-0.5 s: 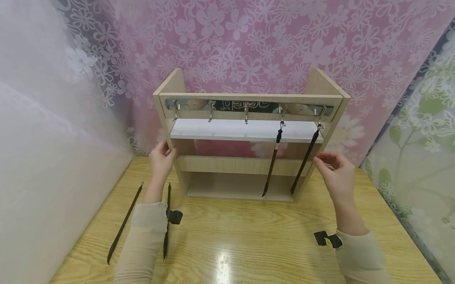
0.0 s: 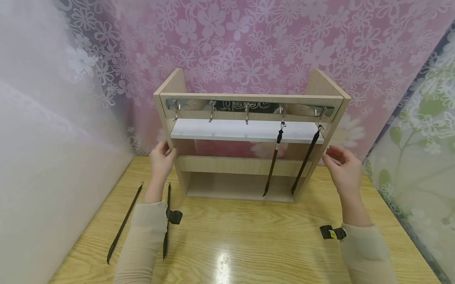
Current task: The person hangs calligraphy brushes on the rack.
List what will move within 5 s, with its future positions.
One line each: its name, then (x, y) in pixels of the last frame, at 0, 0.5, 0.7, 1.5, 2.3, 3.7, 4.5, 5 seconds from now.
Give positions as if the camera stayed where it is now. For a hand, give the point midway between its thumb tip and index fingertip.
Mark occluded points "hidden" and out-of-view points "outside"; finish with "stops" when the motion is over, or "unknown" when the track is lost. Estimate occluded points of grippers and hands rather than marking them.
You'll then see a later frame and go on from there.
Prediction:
left hand: (180, 144) (180, 143) (180, 143) (180, 147) (173, 172) (133, 199) (131, 213) (131, 216)
right hand: (329, 150) (322, 146) stops

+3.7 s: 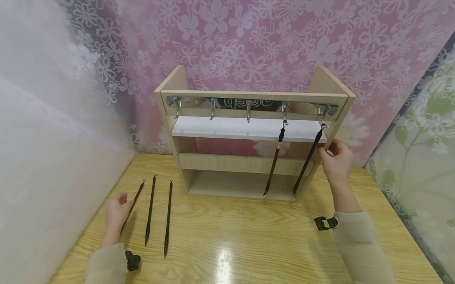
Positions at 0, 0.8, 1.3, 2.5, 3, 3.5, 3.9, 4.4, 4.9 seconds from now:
dark calligraphy brush with bent tip: (129, 215) (129, 213) (129, 213) (127, 202) (134, 185) (148, 171) (164, 169) (183, 169) (202, 167)
left hand: (135, 196) (133, 210) (133, 213) (132, 203) (139, 185) (154, 178) (170, 177) (190, 177) (209, 176)

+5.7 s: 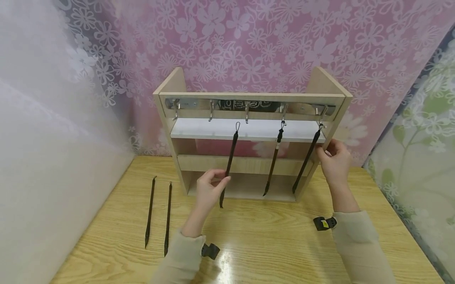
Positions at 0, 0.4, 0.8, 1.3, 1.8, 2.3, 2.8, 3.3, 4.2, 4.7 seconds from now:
dark calligraphy brush with bent tip: (229, 167) (236, 167) (237, 166) (237, 166) (238, 166) (239, 164) (242, 161) stops
left hand: (233, 176) (240, 176) (241, 175) (242, 174) (243, 173) (244, 171) (247, 167) stops

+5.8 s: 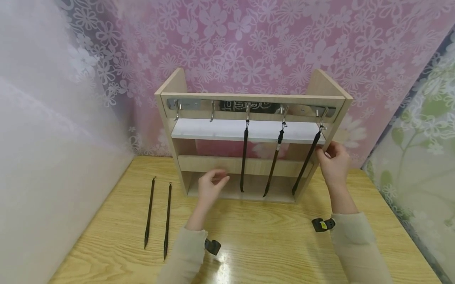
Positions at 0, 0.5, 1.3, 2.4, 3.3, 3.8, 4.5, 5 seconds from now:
left hand: (232, 174) (215, 182) (182, 191) (157, 199) (155, 205) (156, 207) stops

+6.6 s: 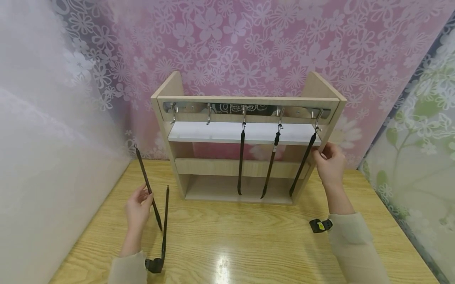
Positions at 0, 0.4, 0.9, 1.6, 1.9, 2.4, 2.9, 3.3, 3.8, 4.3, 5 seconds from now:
dark calligraphy brush with straight tip: (149, 190) (158, 183) (173, 180) (193, 176) (198, 173) (202, 169) (198, 169) (197, 168) stops
left hand: (155, 188) (165, 185) (180, 185) (199, 182) (204, 179) (207, 175) (204, 174) (202, 175) stops

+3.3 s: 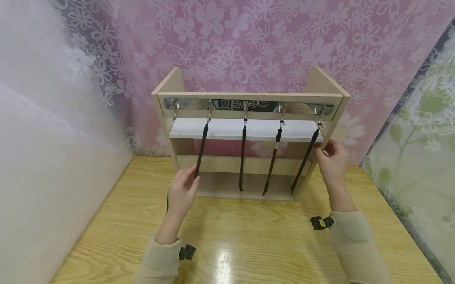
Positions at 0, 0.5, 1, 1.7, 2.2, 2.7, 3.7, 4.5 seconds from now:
dark calligraphy brush with straight tip: (198, 166) (196, 165) (196, 165) (196, 164) (198, 164) (203, 163) (213, 157) (213, 157)
left hand: (203, 172) (201, 172) (201, 172) (201, 171) (203, 170) (208, 168) (219, 163) (218, 163)

